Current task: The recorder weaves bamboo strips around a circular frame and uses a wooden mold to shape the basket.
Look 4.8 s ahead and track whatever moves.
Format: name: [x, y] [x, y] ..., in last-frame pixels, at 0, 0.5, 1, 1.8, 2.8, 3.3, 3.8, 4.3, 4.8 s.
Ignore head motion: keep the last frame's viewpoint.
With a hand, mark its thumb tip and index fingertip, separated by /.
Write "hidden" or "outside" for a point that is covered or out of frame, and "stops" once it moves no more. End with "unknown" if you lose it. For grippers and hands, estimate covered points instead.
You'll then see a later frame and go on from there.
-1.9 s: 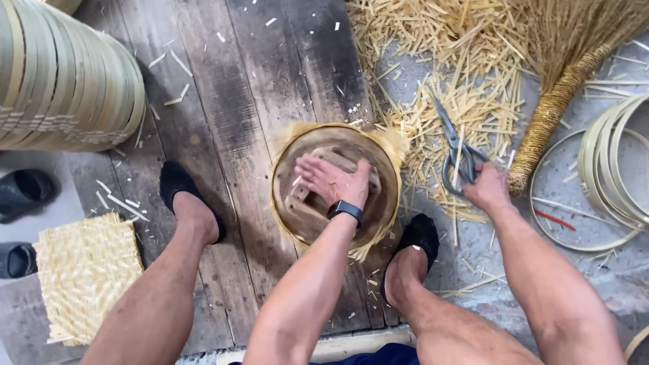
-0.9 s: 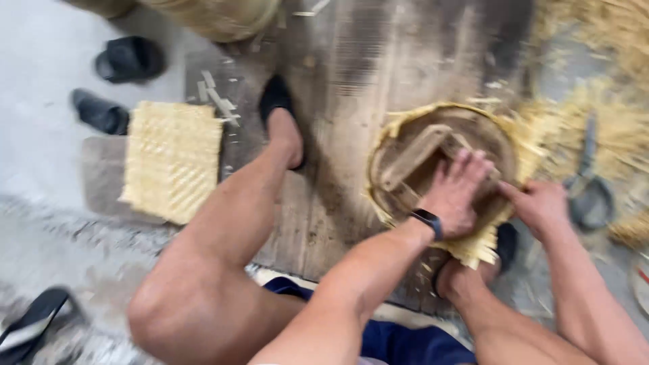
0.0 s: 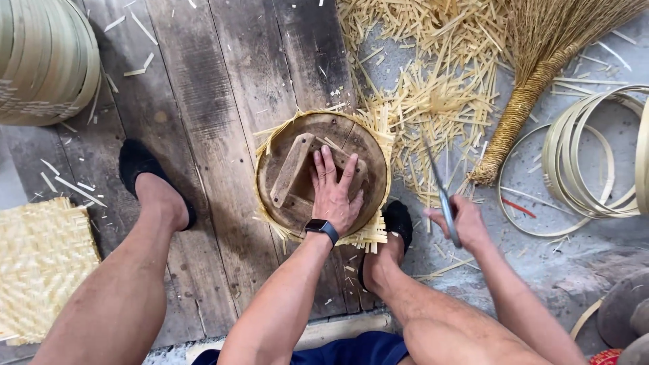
large metal scissors: [442, 195] [406, 180] [414, 162] [417, 148] [413, 145] [408, 138] [406, 147] [410, 138] [407, 141]
left hand: [362, 194]/[356, 154] [358, 199]/[352, 156] [348, 213]/[356, 166] [358, 211]/[341, 170] [340, 230]/[341, 174] [324, 236]/[343, 184] [368, 192]/[326, 143] [351, 202]/[339, 149] [336, 217]/[351, 164]
right hand: [424, 223]/[441, 213] [411, 198]/[425, 202] [423, 170]/[433, 168] [422, 159]/[430, 153] [417, 152]/[425, 147] [403, 150]/[420, 140] [410, 155]/[418, 150] [414, 146]/[422, 142] [409, 149]/[418, 142]

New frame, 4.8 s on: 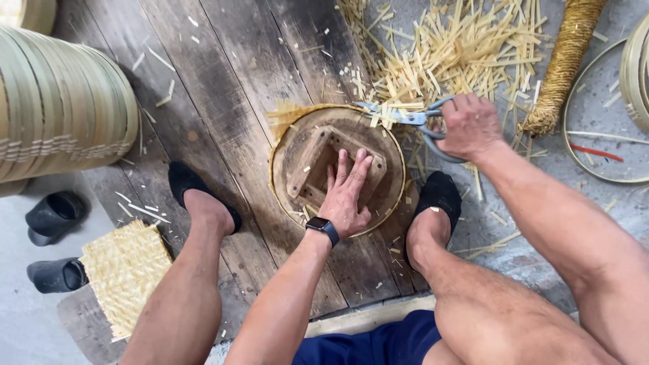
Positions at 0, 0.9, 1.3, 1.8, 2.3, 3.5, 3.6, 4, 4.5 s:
large metal scissors: [419, 120] [431, 121] [425, 120] [424, 120] [424, 135] [425, 114] [449, 96] [493, 86] [493, 86]
round wooden mold: [338, 171] [340, 167] [343, 169] [344, 168] [342, 168] [348, 173] [348, 175] [355, 176] [355, 176]
round woven bamboo basket: [338, 171] [340, 167] [343, 169] [344, 168] [342, 168] [348, 173] [347, 175] [354, 173] [350, 178]
left hand: [364, 210]/[368, 154] [384, 192]/[349, 152] [380, 202]/[353, 156] [364, 216]/[359, 165] [363, 220]/[362, 170] [338, 226]/[366, 189] [342, 231]/[365, 191] [356, 108]/[353, 107] [377, 110]/[366, 111]
right hand: [439, 121]/[449, 112] [460, 124]/[466, 126] [453, 119]/[460, 124] [446, 122]/[457, 122] [443, 146]/[455, 138] [448, 128]/[450, 115] [460, 114]/[472, 117] [432, 143]/[450, 90] [405, 158]/[409, 151]

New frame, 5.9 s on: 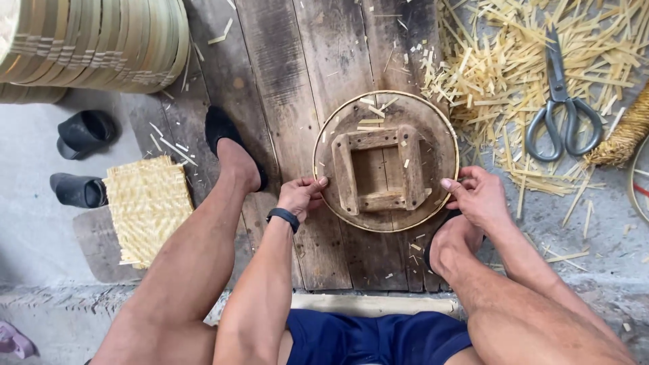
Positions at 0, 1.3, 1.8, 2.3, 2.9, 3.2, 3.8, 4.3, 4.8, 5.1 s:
round wooden mold: [385, 162] [411, 170] [467, 244] [449, 212] [389, 192] [358, 182] stops
round woven bamboo basket: [385, 162] [373, 142] [303, 146] [336, 154] [372, 160] [357, 93] outside outside outside outside
left hand: [324, 183]/[320, 185] [357, 183]/[329, 175] [247, 167]/[246, 158] [248, 128]/[271, 143] [454, 206]/[449, 173] [334, 176]/[348, 158] [50, 81]/[51, 75] [61, 89]/[56, 73] [62, 94]/[54, 79] [57, 92]/[50, 71]
right hand: [445, 182]/[452, 174] [414, 139]/[390, 121] [526, 188]/[477, 169] [473, 190]/[446, 196] [472, 204]/[460, 206] [481, 200]/[472, 205] [491, 196]/[486, 205] [493, 195]/[488, 199] [506, 191]/[498, 192] [516, 178]/[507, 182]

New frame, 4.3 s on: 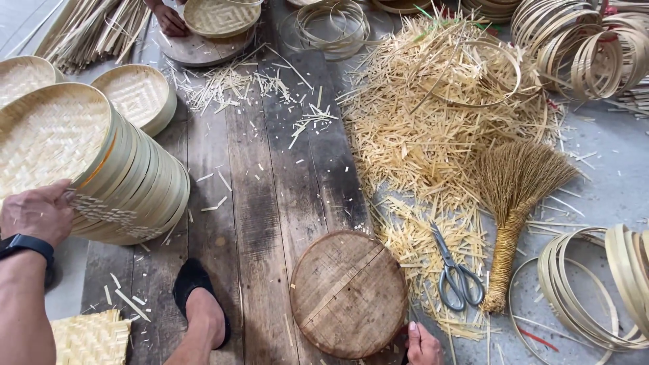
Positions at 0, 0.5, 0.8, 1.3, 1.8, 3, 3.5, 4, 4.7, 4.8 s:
round woven bamboo basket: [49, 145] [29, 151] [40, 149] [43, 152] [71, 159] stops
square woven bamboo mat: [86, 342] [86, 342] [86, 342] [86, 342] [56, 363] [101, 357] [283, 246] [353, 277] [378, 274] [392, 279]
left hand: [63, 196]/[66, 183] [70, 199]/[69, 186] [73, 197]/[77, 181] [69, 197]/[80, 183] [156, 350]/[88, 342] outside [232, 335]/[246, 297] [295, 284]/[273, 279] [367, 317]/[367, 314] [385, 337]/[386, 325]
right hand: [412, 324]/[409, 330] [419, 322]/[414, 325] [423, 313]/[417, 318] [422, 306]/[417, 313] [415, 296]/[413, 299] [412, 297]/[409, 302] [429, 271]/[416, 271] [405, 286]/[408, 284] [353, 309]/[350, 274] [352, 308]/[348, 274]

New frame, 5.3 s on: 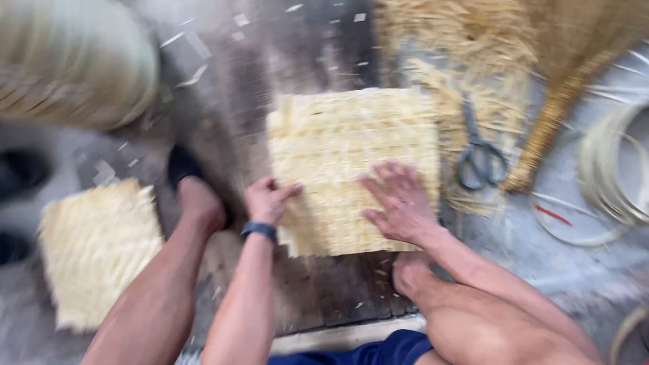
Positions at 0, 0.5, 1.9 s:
square woven bamboo mat: [353, 170] [348, 175] [338, 249]
thin bamboo hoop: [580, 188] [580, 188] [398, 269]
left hand: [298, 188]/[283, 189] [300, 188]/[276, 180] [278, 219]/[310, 193]
right hand: [365, 212]/[364, 176] [537, 243]/[558, 235] [395, 161]/[455, 143]

